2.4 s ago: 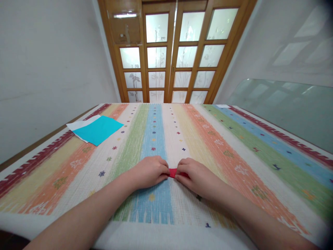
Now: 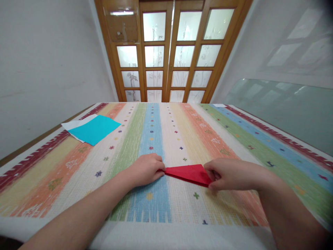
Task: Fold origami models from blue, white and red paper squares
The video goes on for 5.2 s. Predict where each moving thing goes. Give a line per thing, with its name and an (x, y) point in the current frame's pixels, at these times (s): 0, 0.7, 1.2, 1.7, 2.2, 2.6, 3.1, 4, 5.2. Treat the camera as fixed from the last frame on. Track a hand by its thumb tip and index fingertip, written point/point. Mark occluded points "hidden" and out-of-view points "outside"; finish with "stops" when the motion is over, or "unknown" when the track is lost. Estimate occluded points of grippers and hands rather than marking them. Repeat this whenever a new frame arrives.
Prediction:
red paper airplane: (187, 174) (178, 173) (179, 173) (179, 172) (178, 172) (180, 172) (182, 173) (186, 174) (183, 173)
left hand: (163, 172)/(164, 174) (163, 169)/(166, 171) (164, 168)/(164, 170) (164, 169)/(169, 171) (161, 168)/(165, 171) (155, 168)/(159, 166) (154, 168)/(161, 164) (168, 168)/(171, 160) (154, 162)/(159, 152)
right hand: (214, 186)/(215, 183) (179, 166)/(178, 171) (180, 163)/(186, 169) (184, 165)/(177, 169) (179, 168)/(173, 174) (183, 167)/(177, 172) (188, 167)/(180, 170) (190, 169)/(180, 169) (190, 170)/(180, 168)

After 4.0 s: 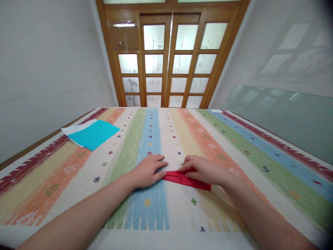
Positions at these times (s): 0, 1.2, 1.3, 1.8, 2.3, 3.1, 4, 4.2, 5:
red paper airplane: (183, 179) (180, 178) (180, 178) (174, 169) (170, 159) (171, 160) (170, 164) (168, 164) (166, 166)
left hand: (166, 173)/(169, 165) (152, 167)/(157, 157) (145, 164)/(149, 154) (145, 153)/(144, 148) (153, 156)/(154, 156) (155, 160)/(154, 160) (153, 167)/(159, 171) (155, 168)/(160, 171) (157, 166)/(158, 164)
right hand: (188, 175)/(177, 174) (188, 175)/(178, 174) (190, 176)/(179, 171) (184, 168)/(176, 159) (175, 158)/(170, 151) (179, 159)/(177, 154) (173, 167)/(168, 160) stops

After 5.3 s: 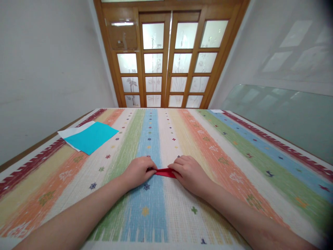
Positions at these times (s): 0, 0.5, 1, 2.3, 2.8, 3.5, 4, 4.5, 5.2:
red paper airplane: (168, 173) (166, 174) (161, 173) (157, 173) (158, 172) (164, 173) (167, 173) (181, 199) (180, 201)
left hand: (155, 171)/(157, 172) (154, 175)/(160, 176) (149, 176)/(149, 178) (142, 171)/(141, 177) (149, 171)/(147, 171) (157, 176)/(155, 175) (159, 174)/(160, 173) (161, 166)/(157, 172) (157, 162)/(154, 176)
right hand: (173, 171)/(169, 169) (170, 188)/(164, 170) (166, 187)/(159, 169) (166, 190)/(158, 172) (166, 190)/(158, 171) (167, 177)/(165, 174) (170, 175)/(170, 177) (165, 185)/(164, 192) (165, 187)/(163, 198)

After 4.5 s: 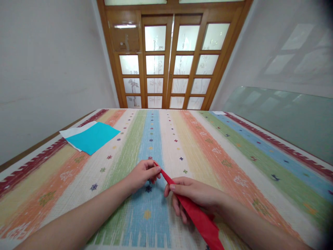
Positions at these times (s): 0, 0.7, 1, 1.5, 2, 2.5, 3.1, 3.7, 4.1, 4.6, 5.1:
red paper airplane: (185, 202) (183, 204) (181, 196) (175, 189) (175, 188) (176, 189) (171, 190) (168, 185) (166, 183) (164, 181) (163, 180)
left hand: (164, 167)/(160, 174) (160, 163)/(156, 178) (153, 157)/(152, 169) (148, 154)/(149, 164) (148, 153)/(147, 165) (149, 153)/(149, 167) (155, 160)/(149, 175) (150, 155)/(147, 170) (155, 159)/(149, 171) (157, 163)/(152, 173) (154, 159)/(149, 172)
right hand: (168, 187)/(166, 195) (167, 190)/(165, 201) (170, 193)/(165, 195) (170, 191)/(166, 194) (172, 192)/(167, 197) (173, 192)/(168, 199) (172, 193)/(173, 219) (172, 191)/(170, 219) (173, 191)/(170, 218) (172, 191)/(167, 216) (170, 185)/(168, 204)

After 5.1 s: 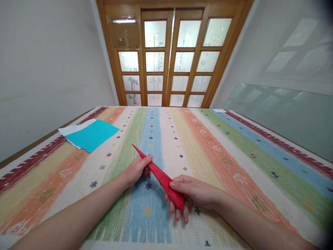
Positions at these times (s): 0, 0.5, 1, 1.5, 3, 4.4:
red paper airplane: (162, 178) (164, 168) (164, 171) (162, 166) (173, 153) (170, 154)
left hand: (154, 156)/(149, 169) (149, 151)/(152, 159) (151, 151)/(151, 157) (149, 149)/(147, 156) (150, 156)/(150, 154) (150, 157)/(152, 153)
right hand: (169, 182)/(167, 201) (172, 173)/(172, 190) (174, 164)/(167, 168) (174, 175)/(172, 169) (185, 156)/(184, 155) (184, 157)/(180, 151)

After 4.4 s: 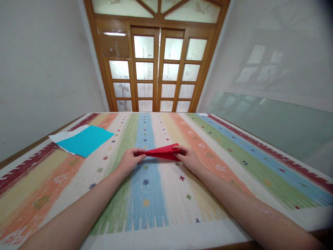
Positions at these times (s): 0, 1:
red paper airplane: (164, 152) (192, 136)
left hand: (146, 156)/(148, 153) (147, 153)/(142, 144)
right hand: (175, 154)/(172, 149) (201, 138)/(200, 140)

